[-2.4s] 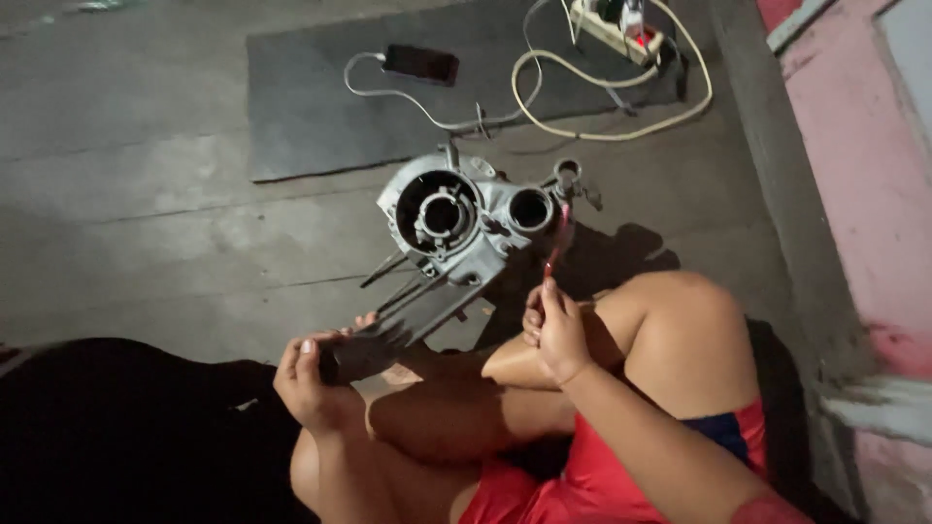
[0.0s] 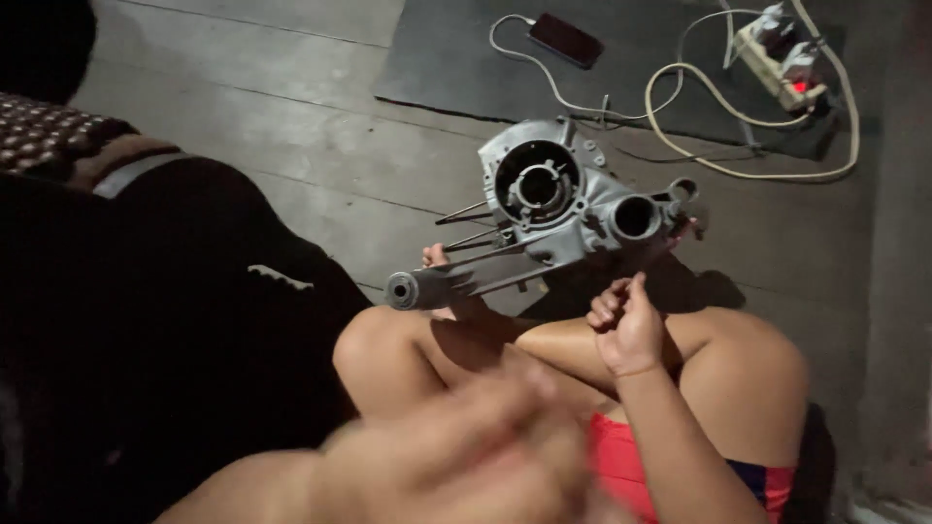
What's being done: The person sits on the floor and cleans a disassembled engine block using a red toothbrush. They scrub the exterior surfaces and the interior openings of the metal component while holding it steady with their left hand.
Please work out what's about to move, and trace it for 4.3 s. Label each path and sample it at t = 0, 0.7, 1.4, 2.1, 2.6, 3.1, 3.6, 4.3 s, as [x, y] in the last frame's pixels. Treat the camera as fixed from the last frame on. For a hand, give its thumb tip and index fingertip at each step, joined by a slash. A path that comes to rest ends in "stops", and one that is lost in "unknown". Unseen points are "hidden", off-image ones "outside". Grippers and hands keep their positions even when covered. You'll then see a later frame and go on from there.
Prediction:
gray metal engine block: [561, 221] [561, 221] [548, 203] stops
red toothbrush: [658, 262] [627, 267] [642, 234] [613, 255] [618, 257] [615, 260] [622, 249] [608, 279]
left hand: [562, 383]/[557, 409] [356, 234]/[381, 231] [352, 254]/[383, 238] [348, 259]/[388, 244] [334, 255]/[382, 238] [360, 257]/[385, 240] [368, 251]/[375, 226] [367, 245]/[384, 226]
right hand: [643, 270]/[616, 286] [623, 276]/[594, 289] [636, 256]/[609, 269] [595, 275]/[566, 287] [599, 275]/[571, 296] [607, 271]/[577, 295] [614, 269]/[582, 289] [596, 291]/[565, 304]

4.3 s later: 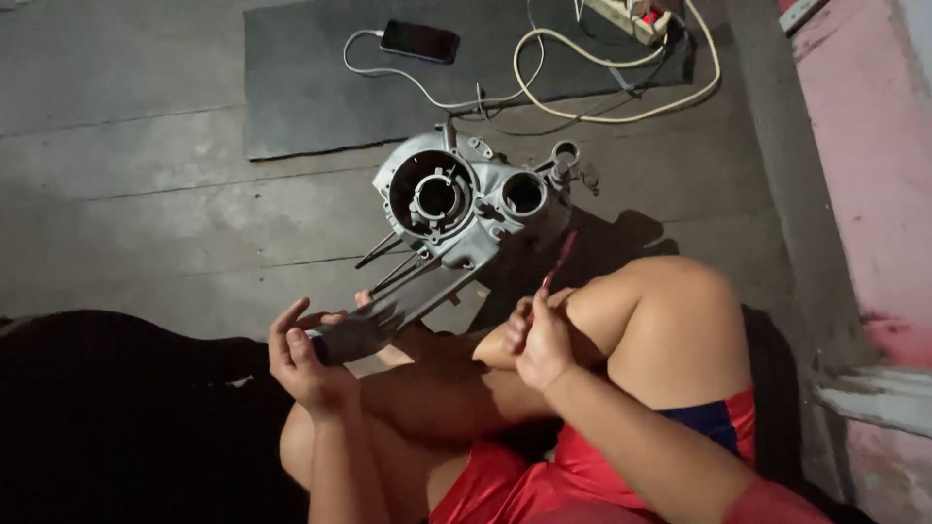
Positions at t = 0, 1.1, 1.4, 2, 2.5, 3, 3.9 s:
gray metal engine block: [460, 226] [475, 225] [473, 219] [470, 212] [465, 219] [473, 215] [455, 181]
red toothbrush: [553, 272] [563, 256] [556, 261] [533, 271] [513, 296] [698, 198] [578, 182]
left hand: [291, 327]/[305, 298] [304, 314]/[320, 293] [306, 316]/[321, 294] [302, 311]/[320, 290] [299, 311]/[317, 289] [314, 308]/[331, 286] [315, 192]/[335, 196]
right hand: [548, 284]/[523, 306] [552, 263]/[529, 281] [545, 269]/[515, 289] [535, 270]/[509, 288] [515, 293]/[498, 312] [700, 212]/[692, 219] [528, 245]/[547, 237]

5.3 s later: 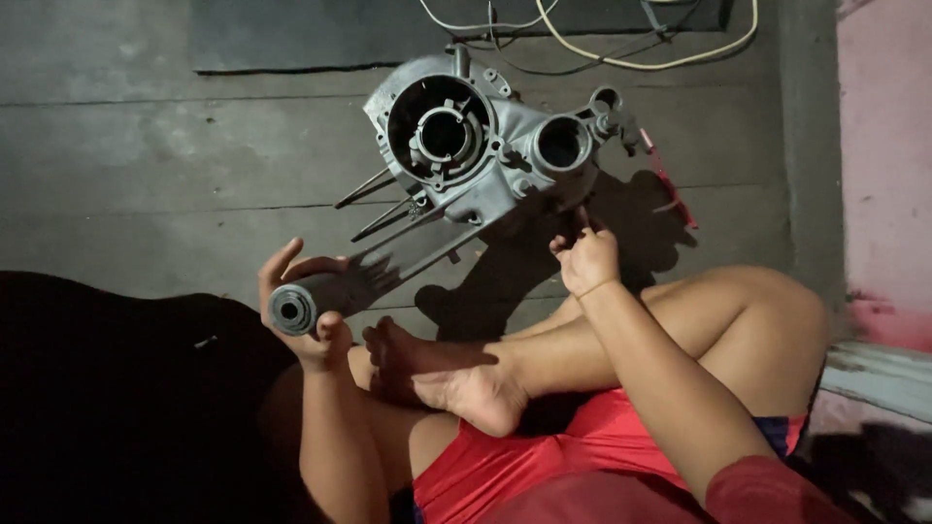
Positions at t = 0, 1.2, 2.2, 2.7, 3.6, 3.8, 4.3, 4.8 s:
gray metal engine block: [478, 175] [467, 176] [470, 182] [471, 186] [475, 188] [473, 188] [458, 188] [443, 193]
red toothbrush: [668, 180] [679, 157] [600, 190] [604, 192] [597, 183] [602, 183] [605, 200] [466, 258]
left hand: [346, 329]/[300, 244] [346, 299]/[290, 249] [346, 304]/[312, 246] [350, 296]/[309, 241] [350, 295]/[325, 248] [349, 294]/[330, 251] [370, 316]/[334, 259] [366, 326]/[332, 249]
right hand: [581, 215]/[579, 216] [703, 178]/[701, 169] [631, 179]/[640, 168] [625, 184]/[643, 187] [625, 188]/[628, 183] [618, 190]/[627, 186] [615, 224]/[619, 219] [498, 295]/[469, 261]

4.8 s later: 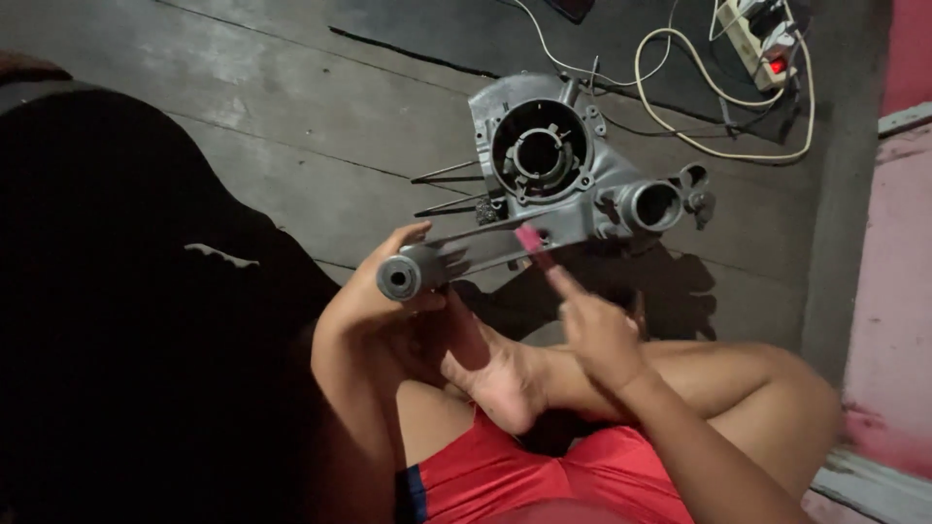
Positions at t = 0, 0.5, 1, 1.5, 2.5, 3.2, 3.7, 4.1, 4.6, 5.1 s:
red toothbrush: [550, 268] [557, 247] [521, 217] [503, 191] [503, 177] [504, 187] [504, 179] [519, 218] [504, 188] [506, 188]
left hand: [450, 306]/[433, 223] [430, 309]/[419, 229] [434, 294]/[439, 240] [442, 309]/[444, 255] [445, 305]/[446, 253] [441, 295]/[451, 253] stops
right hand: [573, 312]/[557, 272] [582, 292]/[569, 254] [544, 257]/[529, 224] [520, 232]/[512, 196] [512, 213]/[512, 181] [524, 237]/[508, 193] [518, 221]/[505, 184] [534, 260]/[521, 225] [517, 228]/[504, 193] [518, 228]/[517, 189]

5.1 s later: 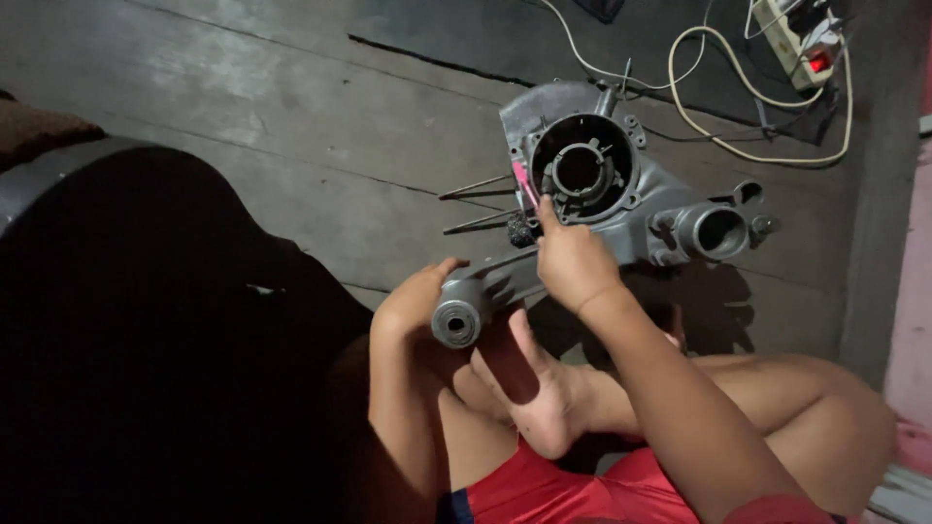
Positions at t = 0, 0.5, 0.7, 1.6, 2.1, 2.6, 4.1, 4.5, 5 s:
gray metal engine block: [594, 218] [596, 214] [597, 210] [599, 213] [592, 217] [592, 211] [577, 217] stops
red toothbrush: [533, 198] [525, 191] [522, 187] [519, 166] [524, 218] [544, 198] [550, 106] [535, 126] [539, 115]
left hand: [457, 303]/[468, 260] [459, 303]/[468, 258] [460, 304]/[462, 259] [459, 309]/[459, 263] [458, 312]/[458, 265] [454, 309]/[454, 266] stops
right hand: [545, 240]/[542, 198] [538, 237]/[532, 193] [533, 236]/[529, 194] [528, 194]/[526, 160] [541, 260]/[531, 224] [564, 224]/[560, 201] [565, 86]/[561, 92] [542, 111]/[547, 115] [545, 109]/[550, 113]

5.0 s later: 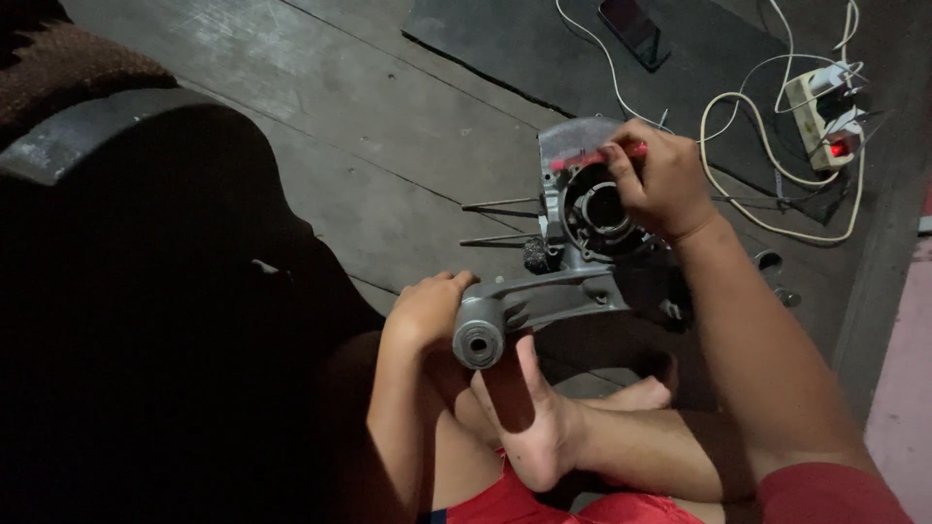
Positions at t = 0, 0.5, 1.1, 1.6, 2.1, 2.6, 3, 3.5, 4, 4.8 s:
red toothbrush: [597, 157] [591, 167] [595, 171] [617, 154] [617, 160] [607, 172] [613, 167] [623, 156] [616, 192] [621, 192]
right hand: [605, 153]/[608, 157] [601, 153]/[607, 159] [609, 151]/[615, 161] [653, 116]/[638, 130] [657, 115]/[647, 129] [637, 131]/[628, 149] [637, 139]/[631, 158] [643, 126]/[636, 148] [633, 145]/[631, 168] [637, 145]/[634, 167]

